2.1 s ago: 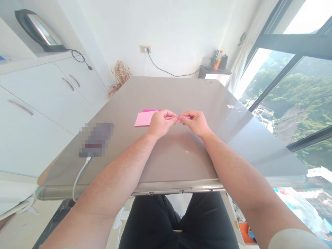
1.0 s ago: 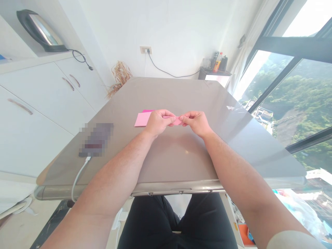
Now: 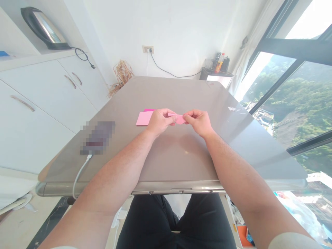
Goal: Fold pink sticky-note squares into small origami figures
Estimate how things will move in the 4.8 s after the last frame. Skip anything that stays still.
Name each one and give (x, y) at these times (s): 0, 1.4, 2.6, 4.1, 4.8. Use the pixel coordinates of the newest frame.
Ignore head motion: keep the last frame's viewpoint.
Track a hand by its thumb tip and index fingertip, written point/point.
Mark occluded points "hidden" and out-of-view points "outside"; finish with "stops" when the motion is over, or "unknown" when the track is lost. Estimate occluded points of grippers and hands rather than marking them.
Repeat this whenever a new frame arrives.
folded pink paper: (179, 119) (178, 120) (179, 123) (178, 121) (175, 127)
left hand: (179, 118)/(177, 116) (178, 117)/(177, 117) (179, 119)/(178, 121) (178, 120)/(176, 121) (179, 125)/(178, 124)

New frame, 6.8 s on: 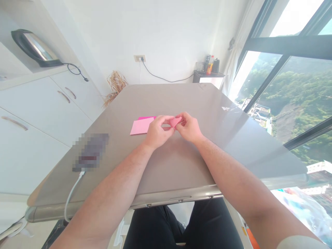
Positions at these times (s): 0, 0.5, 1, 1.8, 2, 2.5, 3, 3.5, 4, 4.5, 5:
folded pink paper: (175, 122) (178, 122) (178, 121) (171, 123) (171, 122) (172, 123) (170, 123) (170, 126) (170, 127) (170, 124) (169, 124)
left hand: (175, 129)/(174, 119) (176, 130)/(177, 119) (178, 129)/(177, 120) (169, 123)/(169, 117) (167, 118)/(168, 117) (170, 121)/(168, 115) (171, 122)/(170, 116) (173, 121)/(170, 119) (173, 122)/(170, 120) (174, 129)/(173, 118) (172, 130)/(172, 118)

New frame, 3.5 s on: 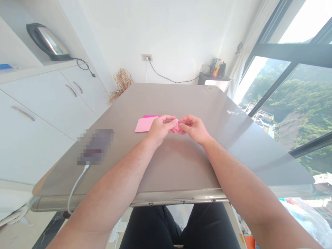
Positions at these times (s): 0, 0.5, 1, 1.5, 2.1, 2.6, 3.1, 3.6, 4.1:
left hand: (179, 121)/(176, 119) (179, 122)/(176, 120) (180, 129)/(178, 118) (177, 130)/(177, 118) (177, 127)/(178, 119) (177, 122)/(180, 122) (180, 122)/(182, 121) stops

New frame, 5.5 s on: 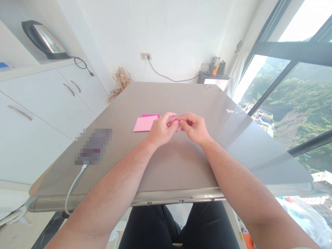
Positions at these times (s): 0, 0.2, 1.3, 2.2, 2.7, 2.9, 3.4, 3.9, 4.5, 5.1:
left hand: (179, 121)/(177, 116) (178, 121)/(177, 117) (180, 122)/(179, 124) (178, 124)/(179, 127) (172, 121)/(173, 124) (168, 118)/(170, 120) (167, 120)/(169, 122) (170, 121)/(172, 123) (170, 119)/(171, 121) (169, 117)/(169, 120)

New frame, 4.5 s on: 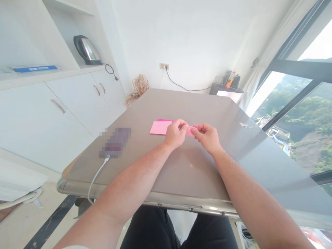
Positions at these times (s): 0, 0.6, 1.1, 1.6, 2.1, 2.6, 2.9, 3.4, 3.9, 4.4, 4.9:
folded pink paper: (190, 131) (190, 129) (191, 130) (191, 129) (195, 143) (193, 126) (193, 125) (192, 124) (191, 128) stops
left hand: (186, 126)/(186, 128) (185, 124)/(185, 126) (186, 125)/(186, 128) (186, 125)/(186, 127) (193, 144)/(190, 145) (195, 130)/(187, 133) (194, 129)/(188, 133) (192, 127)/(189, 131) (195, 128)/(194, 131) stops
right hand: (191, 130)/(194, 131) (193, 127)/(195, 131) (195, 127)/(196, 131) (194, 130)/(198, 134) (198, 141)/(201, 142) (192, 129)/(196, 132) (195, 126)/(196, 132) (194, 127)/(195, 133) (191, 131)/(194, 136) (190, 132)/(192, 136) (195, 130)/(194, 130)

